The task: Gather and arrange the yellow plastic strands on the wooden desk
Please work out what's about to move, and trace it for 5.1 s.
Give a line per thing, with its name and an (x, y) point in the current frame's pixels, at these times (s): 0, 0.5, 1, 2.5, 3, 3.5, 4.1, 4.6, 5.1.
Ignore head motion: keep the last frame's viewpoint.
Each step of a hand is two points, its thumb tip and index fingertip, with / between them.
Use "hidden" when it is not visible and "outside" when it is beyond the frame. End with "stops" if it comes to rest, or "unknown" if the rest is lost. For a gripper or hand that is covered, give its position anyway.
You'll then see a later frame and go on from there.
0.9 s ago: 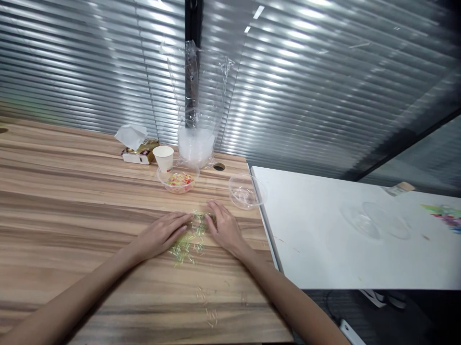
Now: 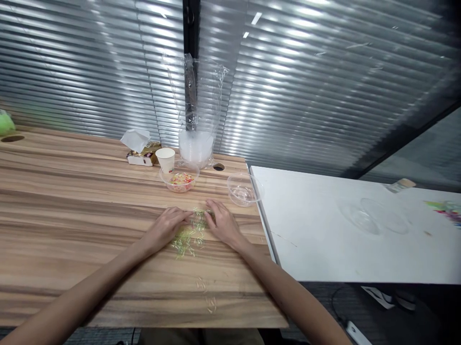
yellow-green plastic strands: (189, 237) (188, 234) (187, 239) (187, 239) (184, 241) (185, 238) (192, 234) (197, 232) (191, 229)
left hand: (185, 219)/(194, 215) (198, 277)/(211, 282) (178, 226)/(181, 231) (181, 229)/(182, 234) (177, 226)/(182, 233) (184, 243)/(187, 251) (191, 286)/(202, 283) (173, 283)/(185, 251) (173, 275)/(185, 245)
right hand: (207, 213)/(204, 202) (199, 219)/(196, 221) (197, 217)/(195, 221) (198, 231)/(197, 236) (189, 227)/(185, 231) (189, 228)/(186, 236) (215, 273)/(211, 281) (200, 254)/(194, 255) (189, 241)/(185, 240)

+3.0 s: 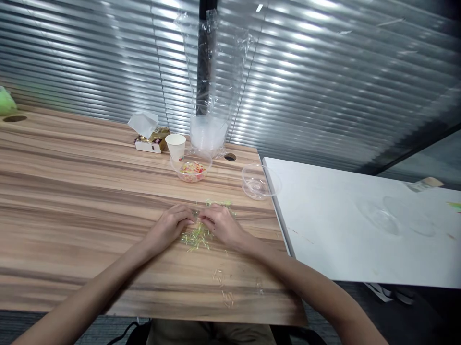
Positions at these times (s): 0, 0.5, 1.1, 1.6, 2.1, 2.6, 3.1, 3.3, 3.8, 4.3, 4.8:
yellow-green plastic strands: (197, 233) (200, 231) (207, 227) (212, 225) (204, 221) (203, 221) (213, 222) (214, 221) (213, 222) (207, 222) (206, 221)
left hand: (190, 218)/(195, 225) (200, 237)/(203, 245) (208, 281)/(218, 278) (187, 275)/(201, 244) (187, 267)/(200, 237) (190, 240)/(197, 238) (195, 232)/(198, 239) (195, 227)/(198, 233) (195, 225)/(200, 224) (183, 223)/(191, 223) (186, 215)/(191, 221)
right hand: (201, 219)/(197, 223) (202, 220)/(199, 228) (232, 269)/(228, 276) (216, 249)/(209, 249) (202, 233)/(198, 232) (205, 231)/(200, 236) (230, 250)/(228, 255) (233, 260)/(232, 267) (238, 264)/(232, 270) (239, 258)/(232, 263) (239, 256)/(232, 261)

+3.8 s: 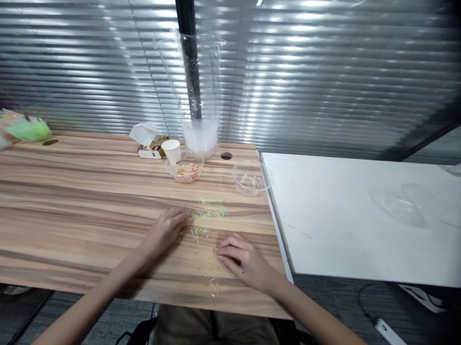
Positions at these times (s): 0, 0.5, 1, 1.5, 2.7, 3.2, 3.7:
left hand: (186, 222)/(192, 221) (178, 220)/(185, 220) (181, 213)/(186, 219) (185, 234)/(187, 239) (153, 259)/(163, 246) (133, 269)/(140, 246) (133, 267)/(139, 242)
right hand: (221, 256)/(216, 262) (222, 250)/(217, 255) (223, 249)/(218, 254) (224, 248)/(218, 252) (228, 236)/(226, 240) (232, 226)/(230, 232) (239, 221)/(239, 209)

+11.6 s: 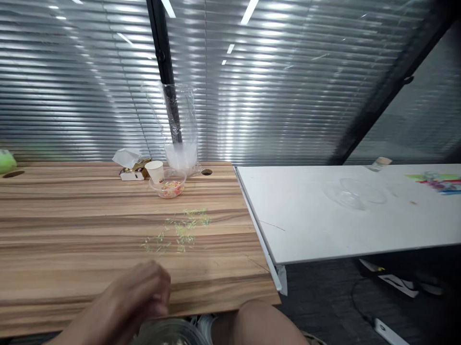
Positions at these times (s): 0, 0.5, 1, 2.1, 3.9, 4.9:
yellow-green plastic strands: (181, 230) (181, 230) (181, 230) (170, 229) (185, 235) (185, 235)
clear plastic bowl: hidden hidden (257, 246) (232, 198) hidden hidden

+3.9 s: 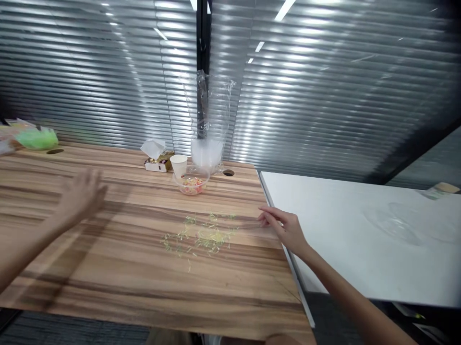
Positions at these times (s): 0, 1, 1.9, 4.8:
clear plastic bowl: hidden hidden outside (113, 182)
left hand: (121, 185)/(120, 172) (83, 194)/(71, 191) (58, 204)/(45, 202) (120, 179)/(121, 177)
right hand: (265, 213)/(257, 210) (246, 207)/(238, 204) (244, 207)/(238, 207) (237, 194)/(237, 202)

